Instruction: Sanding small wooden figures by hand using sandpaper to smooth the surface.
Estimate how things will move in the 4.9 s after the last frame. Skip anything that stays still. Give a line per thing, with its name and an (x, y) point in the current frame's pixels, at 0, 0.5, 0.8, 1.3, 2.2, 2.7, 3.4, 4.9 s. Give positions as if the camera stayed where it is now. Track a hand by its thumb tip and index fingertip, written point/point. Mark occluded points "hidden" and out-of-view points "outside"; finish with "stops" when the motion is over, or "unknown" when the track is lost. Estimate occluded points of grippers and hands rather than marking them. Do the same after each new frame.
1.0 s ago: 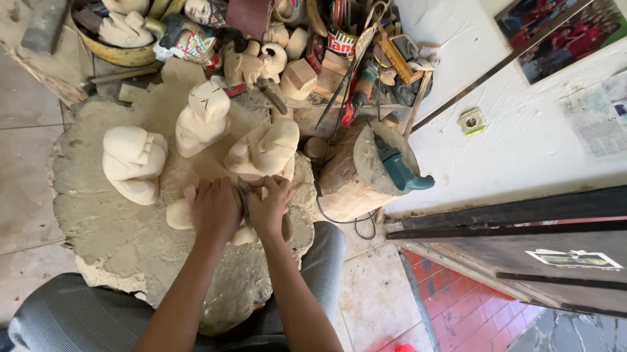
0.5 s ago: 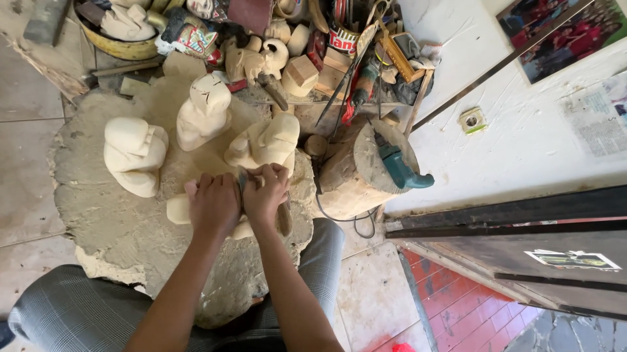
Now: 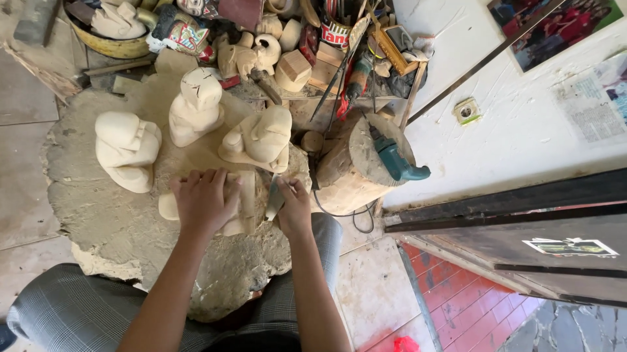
pale carved wooden figure: (211, 204) (211, 204) (221, 200) (214, 180) (215, 180) (222, 191) stops
folded brown sandpaper: (274, 198) (260, 209) (262, 207) (264, 217) (271, 215) (274, 215) (263, 198) (259, 188)
left hand: (235, 181)/(224, 178) (229, 176)/(227, 174) (212, 214)/(191, 186) (210, 192)/(194, 163) (218, 188)/(215, 150) (232, 204)/(236, 154) (204, 169)/(219, 185) (172, 168)/(210, 168)
right hand: (279, 182)/(282, 184) (250, 198)/(262, 196) (255, 198)/(265, 196) (264, 199)/(267, 201) (272, 201)/(271, 198) (277, 206)/(281, 198) (260, 180)/(257, 172) (261, 190)/(254, 189)

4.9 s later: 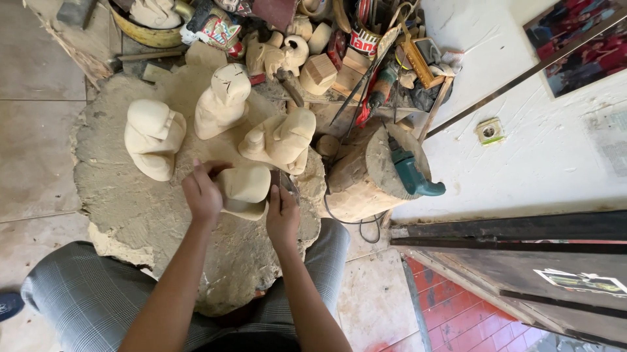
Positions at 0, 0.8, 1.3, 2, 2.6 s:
folded brown sandpaper: (275, 188) (255, 232) (265, 193) (263, 187) hidden
left hand: (194, 161)/(230, 164) (270, 161)/(271, 184) (263, 165)/(256, 172) (252, 169)/(263, 174) (253, 173)/(263, 175)
right hand: (277, 191)/(270, 189) (261, 223)/(249, 222) (265, 196)/(260, 184) (267, 194)/(253, 182) (273, 202)/(260, 189)

